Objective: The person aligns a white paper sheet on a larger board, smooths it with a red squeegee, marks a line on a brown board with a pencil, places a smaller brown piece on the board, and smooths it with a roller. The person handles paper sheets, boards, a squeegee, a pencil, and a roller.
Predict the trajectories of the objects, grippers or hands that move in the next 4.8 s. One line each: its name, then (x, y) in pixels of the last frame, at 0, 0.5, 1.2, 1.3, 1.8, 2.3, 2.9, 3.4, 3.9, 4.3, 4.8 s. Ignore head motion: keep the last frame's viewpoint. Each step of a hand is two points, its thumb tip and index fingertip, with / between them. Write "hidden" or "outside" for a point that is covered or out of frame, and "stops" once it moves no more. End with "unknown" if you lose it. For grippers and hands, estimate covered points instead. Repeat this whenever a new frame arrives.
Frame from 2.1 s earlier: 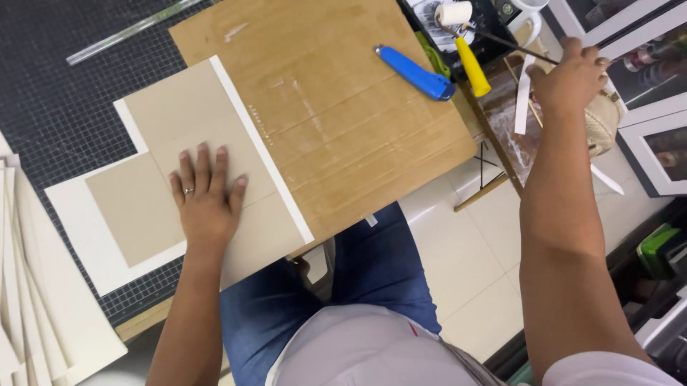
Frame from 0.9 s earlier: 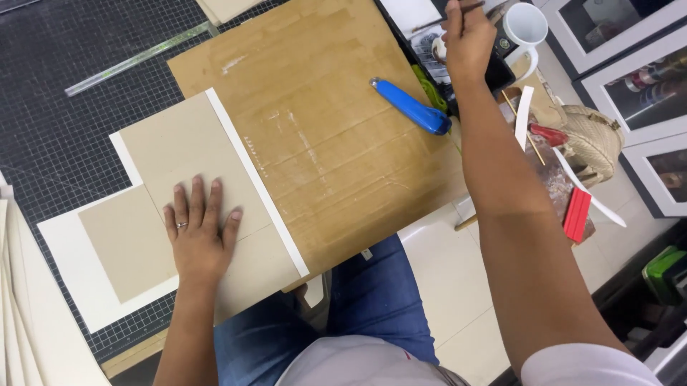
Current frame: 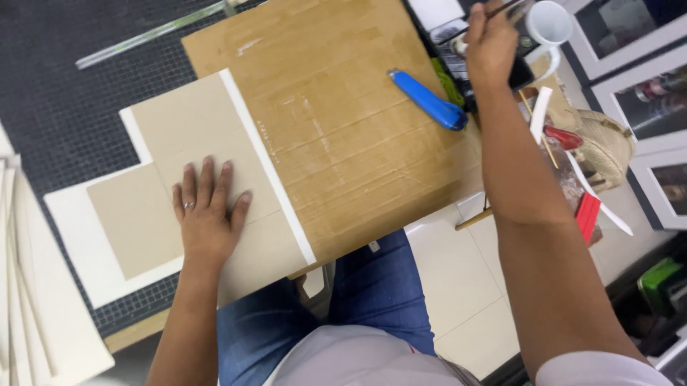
thin dark-handled brush: (478, 20) (319, 121) (231, 141) (231, 135) (274, 218) (272, 231) (244, 169) (240, 180) (226, 136) (232, 127) (269, 183)
left hand: (246, 199)/(227, 166) (242, 173)/(228, 151) stops
right hand: (477, 9)/(476, 20) (318, 108)/(319, 112) (231, 131)/(243, 136) (231, 131)/(243, 134) (270, 205)/(279, 208) (276, 219)/(288, 226) (248, 178)/(261, 183) (244, 182)/(259, 190) (230, 123)/(246, 133) (240, 101)/(255, 121) (262, 170)/(276, 189)

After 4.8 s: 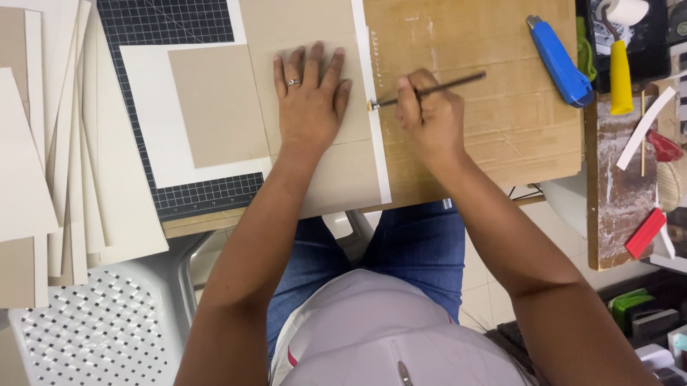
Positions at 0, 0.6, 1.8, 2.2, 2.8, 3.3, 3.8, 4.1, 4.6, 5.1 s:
thin dark-handled brush: (427, 91) (451, 106) (546, 94) (642, 42) (640, 41) (639, 39) (639, 39) hidden hidden hidden
T-shaped board backed with white paper: (295, 94) (295, 94) (295, 94) (295, 94) (295, 94) (295, 94) (295, 94) (300, 91) (306, 91) (161, 108)
small brown board piece: hidden hidden hidden hidden hidden outside outside outside outside (374, 74)
left hand: (347, 81)/(340, 51) (347, 80)/(340, 50) (347, 82)/(337, 53) (279, 77)/(270, 57) (131, 64)/(107, 40) (298, 103)/(289, 81) (292, 102)/(284, 77) (201, 104)/(153, 75) (153, 103)/(114, 83) outside
right hand: (404, 78)/(405, 106) (417, 101)/(422, 124) (512, 76)/(500, 93) (662, 40)/(658, 60) (644, 24)/(663, 15) outside unknown

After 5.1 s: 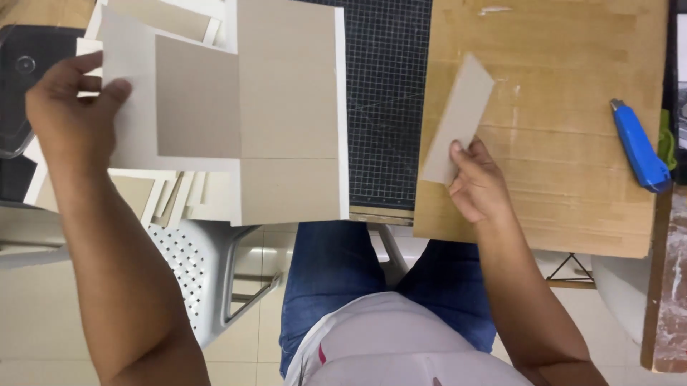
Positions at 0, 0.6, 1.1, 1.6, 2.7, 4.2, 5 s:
T-shaped board backed with white paper: (276, 107) (260, 116) (270, 120) stops
small brown board piece: (459, 118) (362, 116) (364, 116) (361, 119) stops
left hand: (124, 81)/(102, 59) (307, 98)/(308, 76) (319, 104)/(320, 81) (315, 102)/(327, 86) (316, 103)/(329, 90) (320, 110)/(329, 91) (334, 162)/(334, 99)
right hand: (455, 147)/(456, 133) (376, 128)/(382, 128) (377, 126)/(383, 127) (375, 131)/(380, 127) (373, 133)/(378, 126) (367, 131)/(387, 96) (369, 133)/(393, 98)

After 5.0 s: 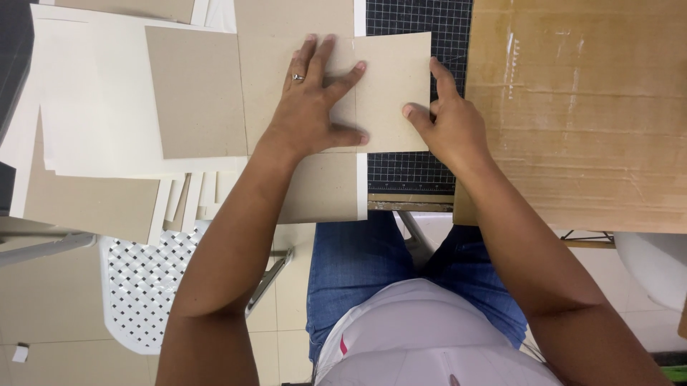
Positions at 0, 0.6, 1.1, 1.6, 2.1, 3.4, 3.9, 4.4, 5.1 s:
T-shaped board backed with white paper: (286, 94) (286, 94) (286, 94) (286, 94) (286, 94) hidden (304, 85) (318, 83) (318, 83)
small brown board piece: (393, 93) (392, 95) (390, 98) (390, 98) (390, 98) hidden (415, 86) (420, 85) (420, 85)
left hand: (364, 143)/(364, 66) (364, 140)/(360, 66) (369, 129)/(358, 58) (366, 129)/(358, 65) (355, 153)/(357, 91) unknown
right hand: (408, 107)/(435, 61) (393, 117)/(429, 64) (385, 78)/(375, 50) (369, 73)/(354, 40) (355, 82)/(353, 40) outside unknown

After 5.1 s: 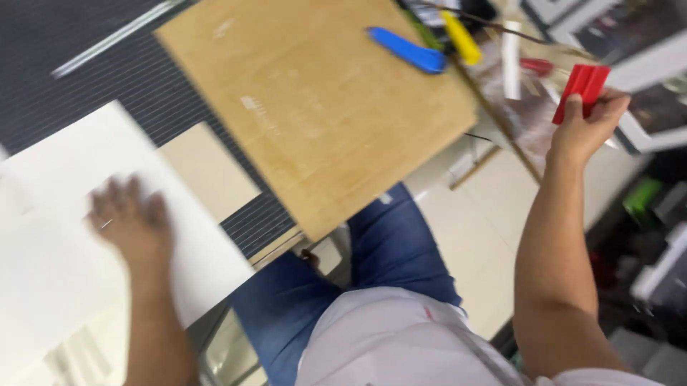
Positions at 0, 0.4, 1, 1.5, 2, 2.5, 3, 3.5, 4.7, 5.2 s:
red squeegee: (581, 93) (192, 203) (146, 152) (204, 232) (211, 231) (185, 203) (153, 145) (211, 216) (157, 90) (157, 90)
yellow-handled roller: (453, 21) (453, 21) hidden hidden hidden hidden hidden hidden (461, 20) outside
left hand: (156, 194)/(133, 177) (158, 193)/(134, 175) (151, 197)/(125, 177) (153, 197)/(126, 177) (153, 197)/(127, 177) (150, 199)/(124, 182) (146, 199)/(125, 181) (149, 199)/(128, 180) (156, 202)/(141, 184) (166, 200)/(149, 180)
right hand: (573, 104)/(594, 97) (208, 198)/(193, 193) (171, 155)/(157, 147) (227, 215)/(215, 212) (245, 213)/(222, 213) (214, 189)/(191, 189) (174, 137)/(156, 136) (227, 211)/(200, 212) (466, 35)/(475, 21) outside

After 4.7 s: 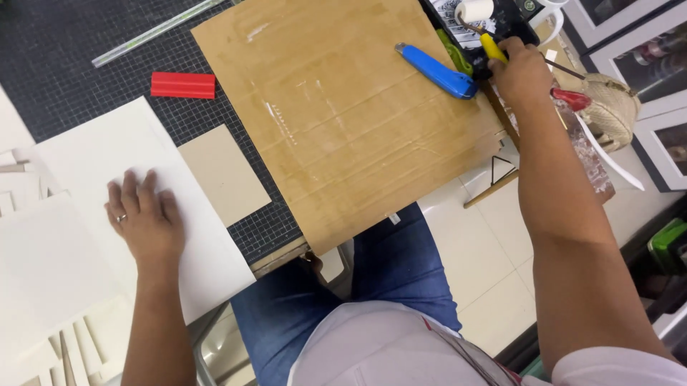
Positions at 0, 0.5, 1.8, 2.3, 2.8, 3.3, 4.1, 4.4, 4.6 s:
T-shaped board backed with white paper: (127, 220) (127, 220) (152, 211) (215, 196) (225, 196) stops
small brown board piece: (220, 176) (220, 176) (223, 154) (295, 151) (299, 143) stops
yellow-handled roller: (489, 43) outside (492, 6) (496, 11) (469, 35) (315, 180) (300, 174) (280, 149) (270, 142)
left hand: (164, 196)/(151, 176) (173, 195)/(160, 174) (203, 299)/(214, 276) (280, 277)/(290, 254) (322, 263)/(312, 238) (267, 182)/(250, 159) stops
right hand: (493, 58)/(504, 44) (473, 9)/outside (499, 13)/outside (503, 21)/(512, 2) (472, 52)/(479, 23) (334, 199)/(323, 178) (311, 183)/(307, 168) (294, 163)/(293, 148) (288, 157)/(286, 143)

